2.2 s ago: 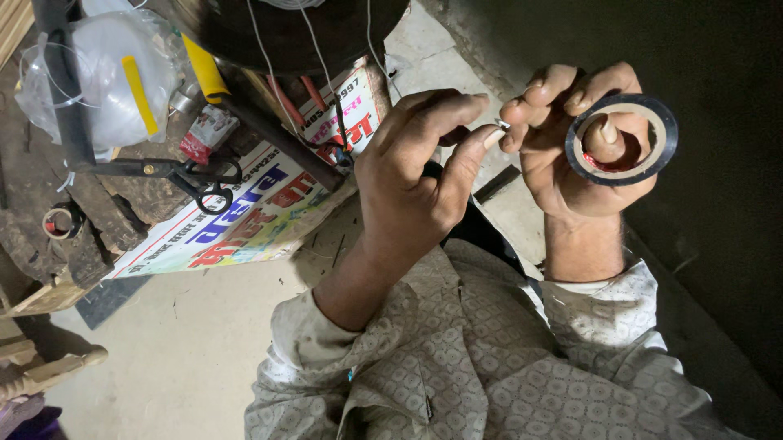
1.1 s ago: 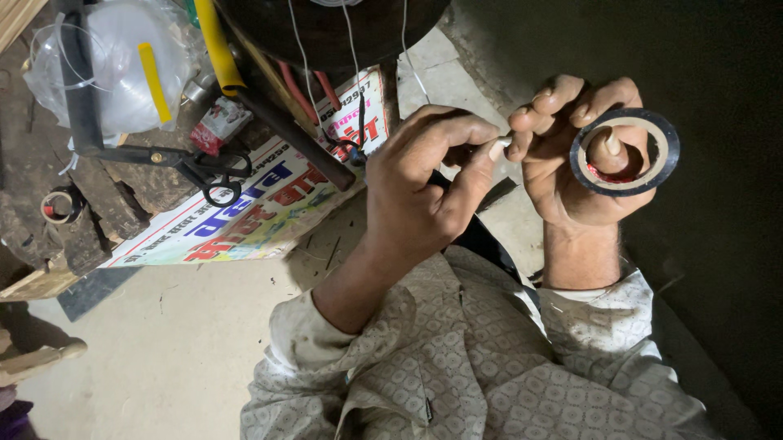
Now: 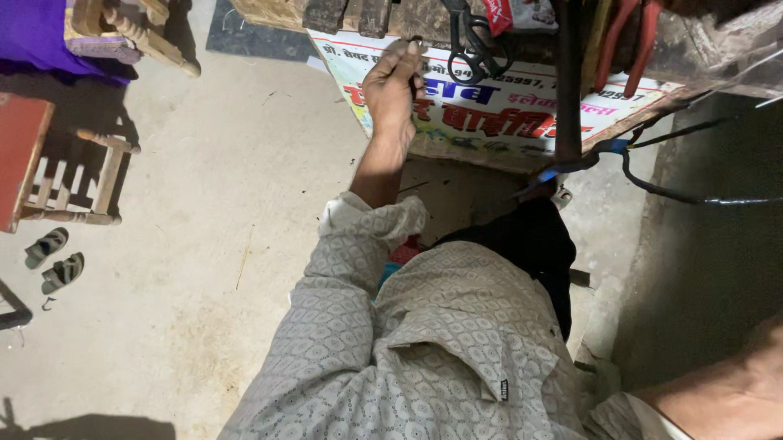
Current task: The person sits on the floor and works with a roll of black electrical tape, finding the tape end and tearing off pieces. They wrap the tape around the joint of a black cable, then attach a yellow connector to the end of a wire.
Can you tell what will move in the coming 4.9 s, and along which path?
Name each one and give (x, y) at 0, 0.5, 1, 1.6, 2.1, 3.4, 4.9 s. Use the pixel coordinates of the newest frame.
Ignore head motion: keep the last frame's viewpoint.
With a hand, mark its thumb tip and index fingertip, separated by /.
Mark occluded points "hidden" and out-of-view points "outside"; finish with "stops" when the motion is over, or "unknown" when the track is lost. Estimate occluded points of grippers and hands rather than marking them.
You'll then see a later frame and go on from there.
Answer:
black electrical tape roll: hidden hidden (410, 73) outside outside outside (772, 293)
left hand: (414, 42)/(419, 49) (417, 38)/(414, 49) (427, 59)/(419, 73) (734, 304)/(782, 278) (760, 312)/outside (729, 292)/(774, 284) (718, 281)/(777, 266)

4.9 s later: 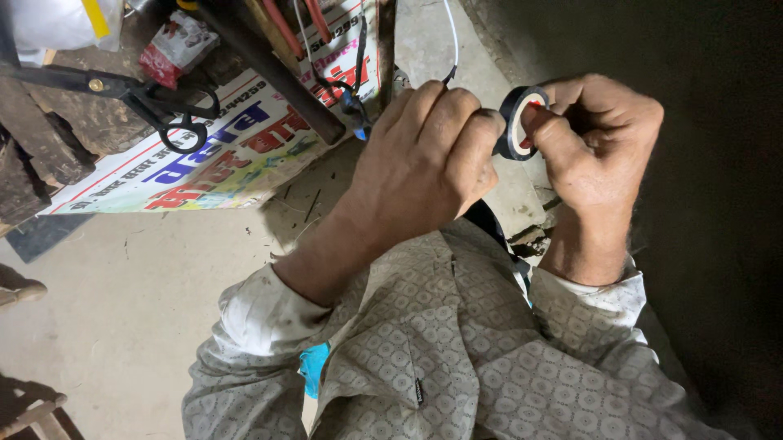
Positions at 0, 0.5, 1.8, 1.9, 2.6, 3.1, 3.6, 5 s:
black electrical tape roll: (522, 123) (567, 105) (442, 164) (437, 174) (525, 144) (535, 120) (603, 98) (515, 33)
black cable with three spliced wires: (360, 125) (360, 125) (360, 125) (360, 125) (344, 102) (363, 126) (357, 180) (351, 165)
left hand: (482, 150)/(493, 115) (521, 170)/(501, 123) (404, 142)/(416, 138) (395, 150)/(407, 147) (354, 97)/(319, 56) (376, 113)/(381, 95) (359, 140)/(353, 125) (366, 138)/(385, 134)
right hand: (544, 111)/(545, 125) (580, 86)/(598, 93) (445, 178)/(455, 167) (443, 189)/(448, 177) (510, 186)/(520, 157) (519, 170)/(520, 130) (570, 150)/(612, 68) (486, 72)/(514, 34)

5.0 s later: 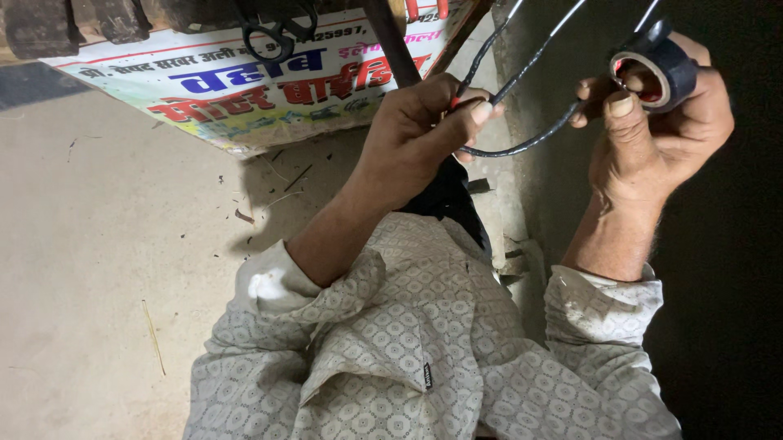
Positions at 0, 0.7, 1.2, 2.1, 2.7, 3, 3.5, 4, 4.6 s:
black electrical tape roll: (651, 73) (663, 79) (664, 90) (614, 77) (547, 46) (530, 46) (550, 85) (509, 156) (511, 154)
black cable with three spliced wires: (459, 132) (452, 147) (453, 153) (448, 122) (463, 102) (468, 121) (460, 114) (486, 148) (482, 149)
left hand: (480, 113)/(487, 119) (464, 108)/(488, 96) (467, 116)/(487, 104) (466, 110)/(473, 97) (463, 106)/(473, 77) (458, 120)/(467, 92) (475, 143)/(461, 99) (478, 157)/(496, 123) (482, 159)/(503, 129)
right hand: (613, 97)/(641, 76) (629, 104)/(656, 77) (630, 113)/(645, 91) (613, 80)/(607, 77) (535, 66)/(535, 53) (531, 53)/(526, 38) (538, 105)/(536, 87) (486, 175)/(506, 162) (488, 167)/(506, 156)

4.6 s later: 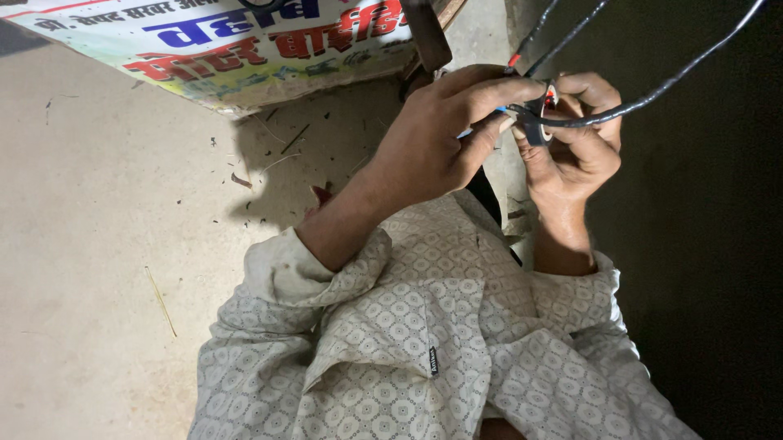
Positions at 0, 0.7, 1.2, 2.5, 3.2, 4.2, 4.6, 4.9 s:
black electrical tape roll: (538, 115) (528, 125) (521, 139) (554, 98) (516, 168) (562, 95) (513, 147) (527, 185)
black cable with three spliced wires: (507, 110) (507, 119) (516, 116) (511, 124) (507, 118) (523, 124) (530, 121) (522, 133)
left hand: (507, 122)/(535, 87) (505, 132)/(520, 109) (519, 117)/(520, 91) (518, 144)/(512, 40) (494, 128)/(514, 79) (528, 142)/(551, 61) (513, 136)/(565, 77) (496, 146)/(560, 103)
right hand: (509, 129)/(530, 116) (503, 135)/(523, 124) (490, 158)/(510, 145) (541, 129)/(551, 110) (526, 268)/(513, 207) (558, 100)/(590, 56) (531, 131)/(527, 111) (528, 168)/(528, 146)

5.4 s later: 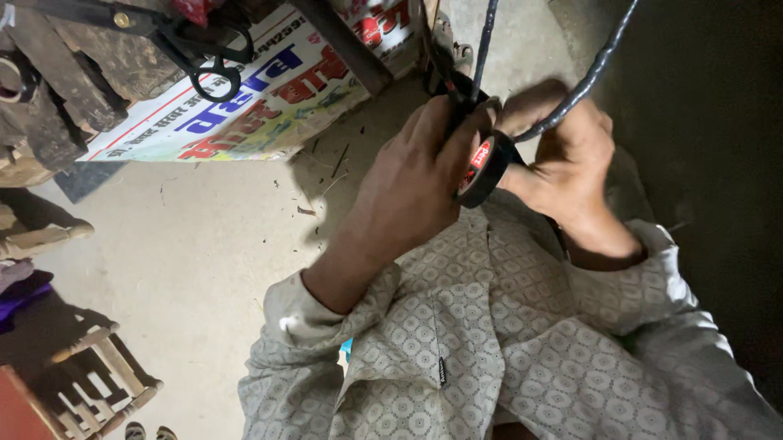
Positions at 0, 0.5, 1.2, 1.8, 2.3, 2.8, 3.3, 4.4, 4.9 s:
black electrical tape roll: (483, 169) (525, 88) (513, 160) (489, 111) (507, 110) (506, 132) (513, 158) (502, 69) (512, 127)
black cable with three spliced wires: (475, 126) (485, 123) (470, 125) (466, 118) (481, 122) (464, 114) (469, 123) (478, 111) (473, 111)
left hand: (463, 172)/(487, 110) (470, 155)/(478, 131) (461, 144)/(477, 105) (468, 155)/(482, 120) (490, 122)/(478, 124) (483, 132)/(477, 57) (463, 142)/(488, 92) (483, 131)/(462, 28) (484, 128)/(483, 66)
right hand: (474, 166)/(509, 110) (492, 107)/(542, 59) (525, 138)/(502, 133) (504, 118)/(539, 50) (521, 126)/(499, 88) (503, 116)/(502, 95) (531, 149)/(502, 139) (485, 123)/(548, 55) (517, 117)/(516, 89)

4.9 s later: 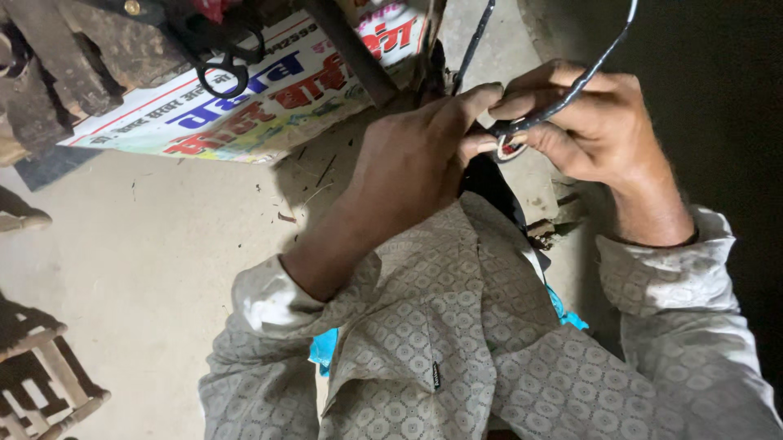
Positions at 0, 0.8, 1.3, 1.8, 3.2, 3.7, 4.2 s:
black electrical tape roll: (510, 143) (483, 89) (513, 159) (502, 83) (500, 65) (511, 93) (518, 113)
black cable with three spliced wires: (477, 125) (459, 107) (459, 123) (466, 117) (452, 93) (494, 72) (484, 79)
left hand: (486, 141)/(491, 84) (459, 151)/(466, 129) (453, 137)/(471, 108) (469, 157)/(483, 123) (473, 133)/(473, 116) (503, 104)/(505, 91) (488, 103)/(503, 71)
right hand: (515, 134)/(515, 108) (489, 113)/(520, 57) (516, 129)/(496, 125) (495, 114)/(518, 68) (500, 116)/(535, 32) (529, 88)/(517, 65) (523, 79)/(506, 97)

